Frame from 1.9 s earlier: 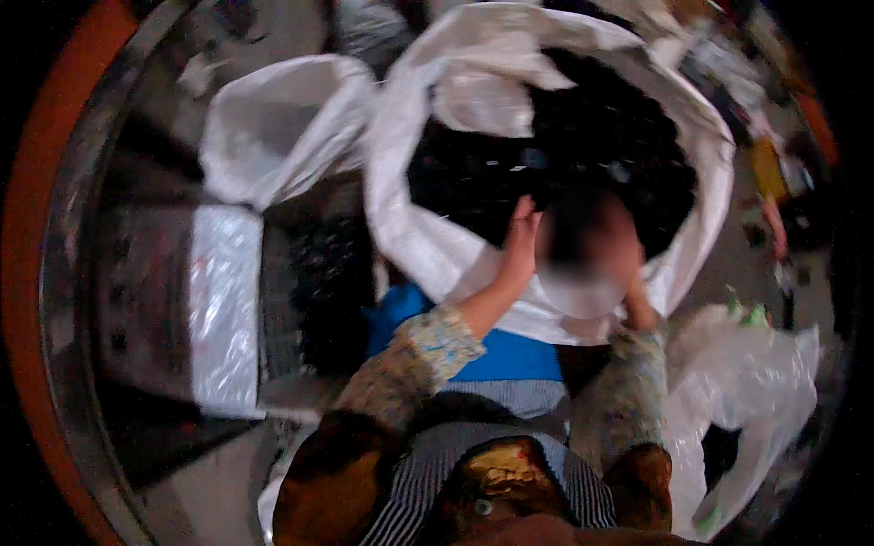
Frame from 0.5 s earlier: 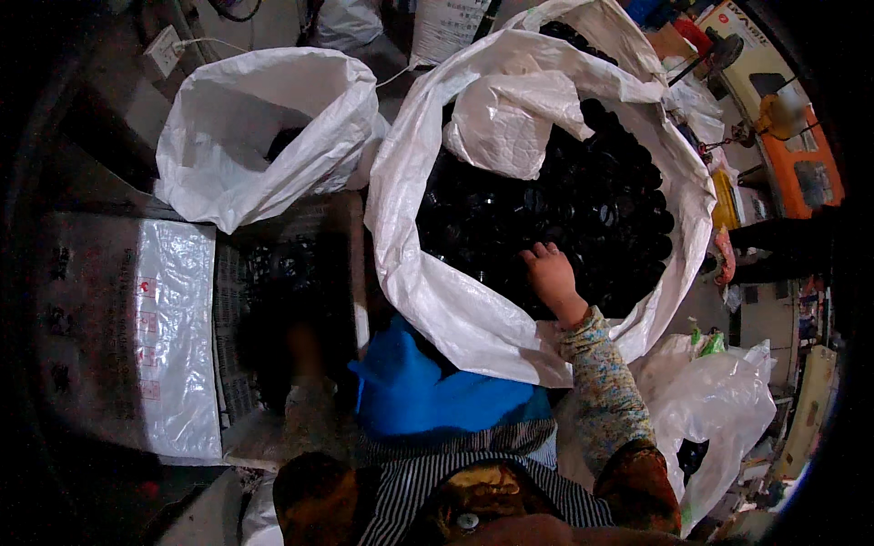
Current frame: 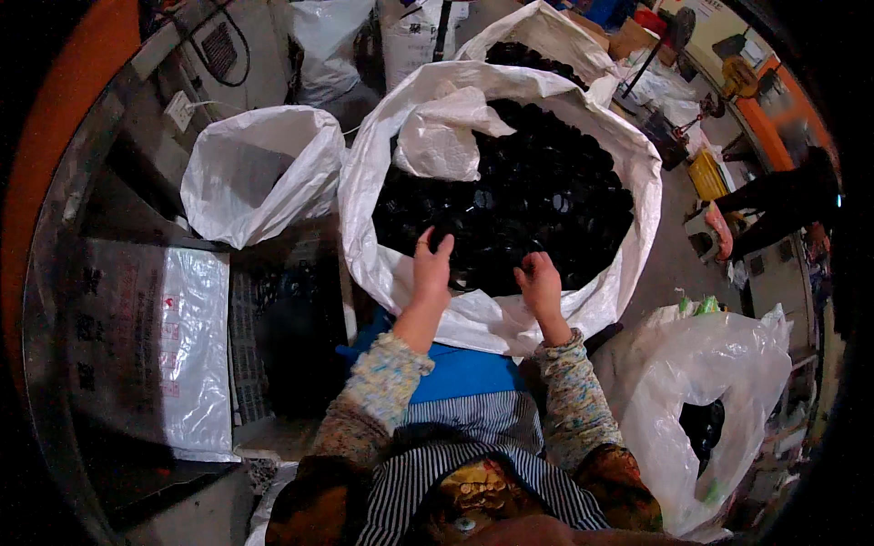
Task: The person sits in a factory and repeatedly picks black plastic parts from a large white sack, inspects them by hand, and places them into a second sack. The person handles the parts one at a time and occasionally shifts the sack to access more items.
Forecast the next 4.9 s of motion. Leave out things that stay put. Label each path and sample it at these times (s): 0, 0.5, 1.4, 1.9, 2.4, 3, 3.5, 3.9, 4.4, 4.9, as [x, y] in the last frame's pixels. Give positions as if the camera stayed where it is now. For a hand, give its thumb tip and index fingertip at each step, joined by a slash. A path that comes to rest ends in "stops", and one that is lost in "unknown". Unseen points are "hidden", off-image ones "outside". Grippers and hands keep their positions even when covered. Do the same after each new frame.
stack of black plastic lids: [457, 246] [465, 266] [478, 266] [478, 270] [497, 271] [706, 420] hidden hidden hidden hidden
left hand: [446, 238]/[431, 227] [441, 249]/[428, 247] [464, 252]/[461, 239] [468, 255]/[464, 248] [493, 260]/[485, 258] [320, 313]/[317, 309] [348, 334]/[344, 328] [313, 305]/[305, 287] [312, 306]/[308, 289] [291, 327]/[271, 316]
right hand: [516, 274]/[525, 267] [488, 273]/[499, 260] [486, 280]/[493, 246] [481, 269]/[495, 259] [514, 247]/[500, 264] [726, 373]/[740, 364] [576, 288]/[576, 263] [530, 288]/[528, 265] [479, 248]/[475, 237] [497, 269]/[493, 255]

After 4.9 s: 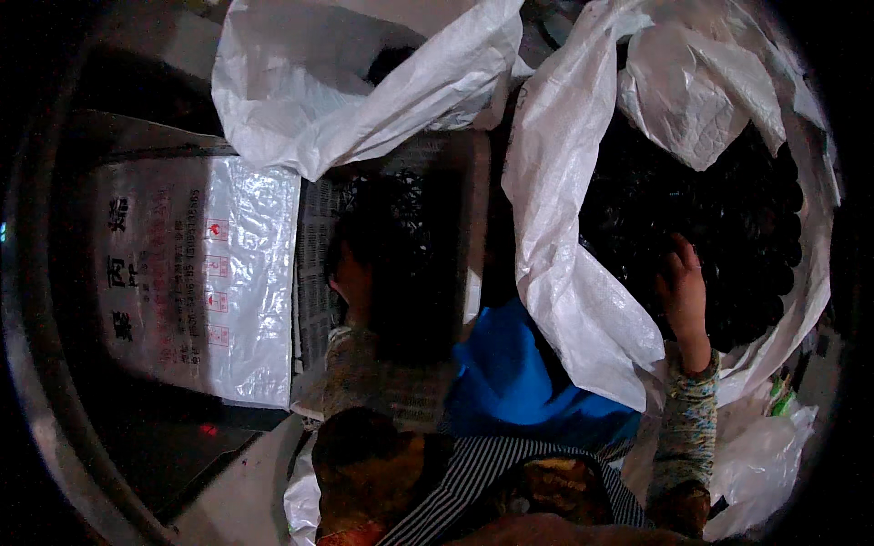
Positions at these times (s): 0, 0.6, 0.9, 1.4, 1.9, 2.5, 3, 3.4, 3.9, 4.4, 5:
stack of black plastic lids: [362, 246] [372, 260] [483, 295] [655, 290] [636, 276] [645, 289] [669, 301] [743, 453] [708, 441] hidden hidden
left hand: [377, 247]/[353, 230] [384, 278]/[355, 262] [526, 331]/[468, 235] [632, 245]/[626, 231] [605, 274]/[618, 223] [642, 251]/[650, 249] [661, 311]/[665, 262] [641, 291]/[646, 263] [654, 287]/[655, 269] [671, 276]/[661, 265] [649, 259]/[641, 239]
right hand: [668, 282]/[670, 263] [669, 290]/[673, 272] [675, 311]/[686, 306] [666, 334]/[708, 302] [649, 312]/[685, 273] [644, 310]/[675, 269] [704, 295]/[674, 301] [747, 463]/[747, 440] [703, 463]/[735, 428] [738, 429]/[761, 415] [696, 256]/[704, 237]

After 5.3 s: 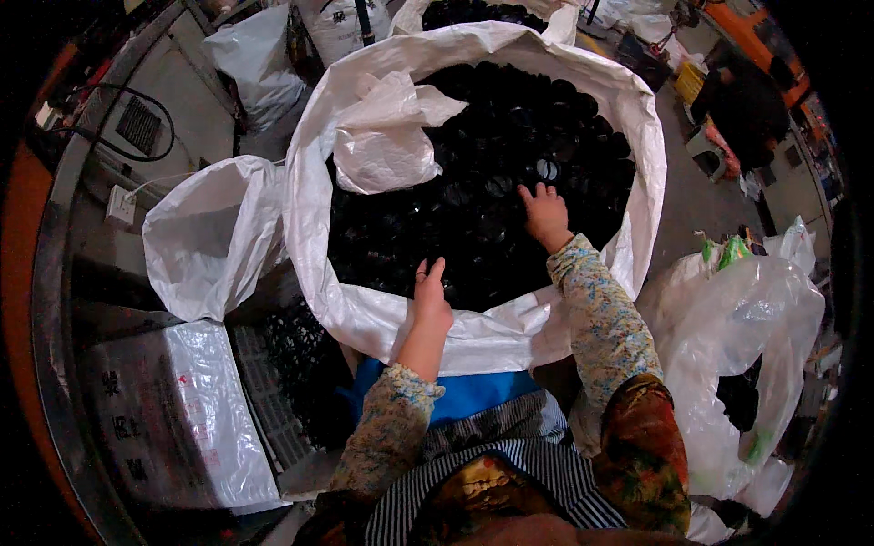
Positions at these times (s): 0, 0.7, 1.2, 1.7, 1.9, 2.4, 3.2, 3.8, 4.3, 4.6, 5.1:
stack of black plastic lids: [462, 280] [461, 276] [469, 278] [471, 276] [477, 274] [558, 363] hidden hidden hidden hidden hidden
left hand: [436, 260]/[430, 257] [433, 260]/[437, 249] [442, 261]/[438, 252] [446, 257]/[442, 245] [454, 258]/[449, 235] [503, 331]/[568, 322] [433, 413]/[443, 388] [419, 435]/[441, 418] [509, 430]/[507, 420] [616, 374]/[602, 376] [671, 432]/[661, 424]
right hand: [533, 214]/[523, 186] [474, 283]/[481, 248] [479, 287]/[467, 245] [473, 287]/[479, 248] [484, 290]/[484, 241] [602, 344]/[580, 306] [506, 433]/[502, 406] [489, 440]/[471, 425] [609, 472]/[600, 474] [722, 441]/[732, 439] [733, 415]/[743, 401]

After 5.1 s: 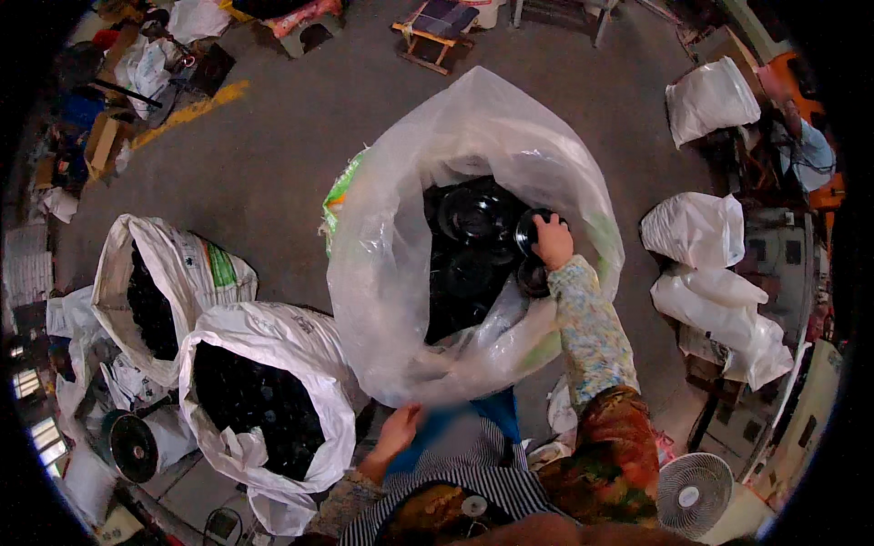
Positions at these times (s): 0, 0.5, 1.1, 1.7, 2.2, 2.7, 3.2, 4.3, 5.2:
large translucent plastic bag: [471, 243] [471, 243] [471, 243] [471, 243] [471, 243] [471, 243] [471, 243] [469, 257] [458, 270]
stack of black plastic lids: [538, 232] [487, 366] [453, 414] [486, 349] [505, 222] hidden hidden hidden hidden
left hand: [422, 413]/[420, 404] [474, 358]/[477, 319] [446, 397]/[451, 353] [421, 398]/[418, 385] [393, 409]/[398, 431] [403, 404]/[412, 415] [395, 393]/[374, 383] [356, 377]/[343, 364] [389, 364]/[389, 345]
right hand: [538, 240]/[537, 213] [490, 372]/[501, 328] [467, 405]/[476, 365] [485, 354]/[504, 322] [499, 232]/[504, 223] [497, 242]/[492, 230] [500, 263]/[499, 265] [522, 260]/[530, 260] [500, 294]/[500, 281]

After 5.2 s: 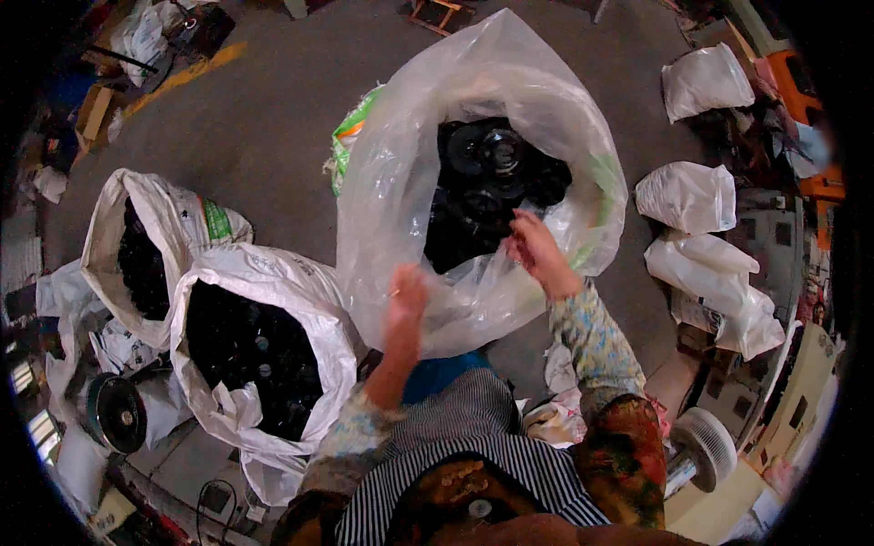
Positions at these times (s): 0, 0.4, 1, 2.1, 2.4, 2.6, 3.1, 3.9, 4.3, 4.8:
large translucent plastic bag: [481, 188] [481, 188] [481, 188] [481, 188] [481, 188] [481, 188] [479, 188] [470, 172] [467, 180] [465, 190]
stack of black plastic lids: [489, 218] [458, 274] [466, 309] [477, 303] [484, 310] [490, 296] hidden hidden hidden hidden
left hand: [403, 285]/[402, 268] [432, 256]/[460, 247] [434, 266]/[468, 261] [487, 326]/[467, 306] [498, 344]/[461, 301] [485, 345]/[441, 289] [372, 275]/[330, 276] [306, 231]/[309, 220] [288, 244]/[296, 231] [278, 270]/[244, 249]
right hand: [515, 221]/[512, 213] [492, 299]/[490, 247] [480, 339]/[472, 274] [490, 327]/[493, 262] [494, 332]/[499, 263] [491, 303]/[509, 250] [595, 257]/[610, 262] [588, 256]/[582, 262] [620, 246]/[619, 248] [610, 273]/[611, 270]

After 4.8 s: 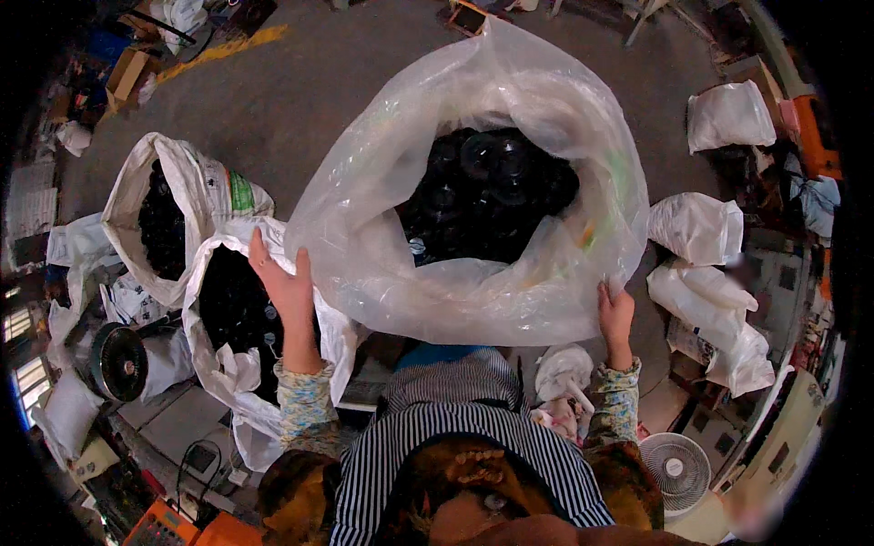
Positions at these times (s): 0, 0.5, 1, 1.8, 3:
large translucent plastic bag: [475, 194] [477, 193] [482, 199] [479, 210] [479, 213]
left hand: [300, 248]/[272, 226] [319, 184]/[314, 176] [396, 303]/[406, 297] [475, 259]/[476, 253] [419, 198]/[408, 196]
right hand: [602, 285]/[603, 283] [606, 301]/[608, 298] [590, 311]/[594, 308] [590, 324]/[595, 319] [581, 327]/[587, 321]

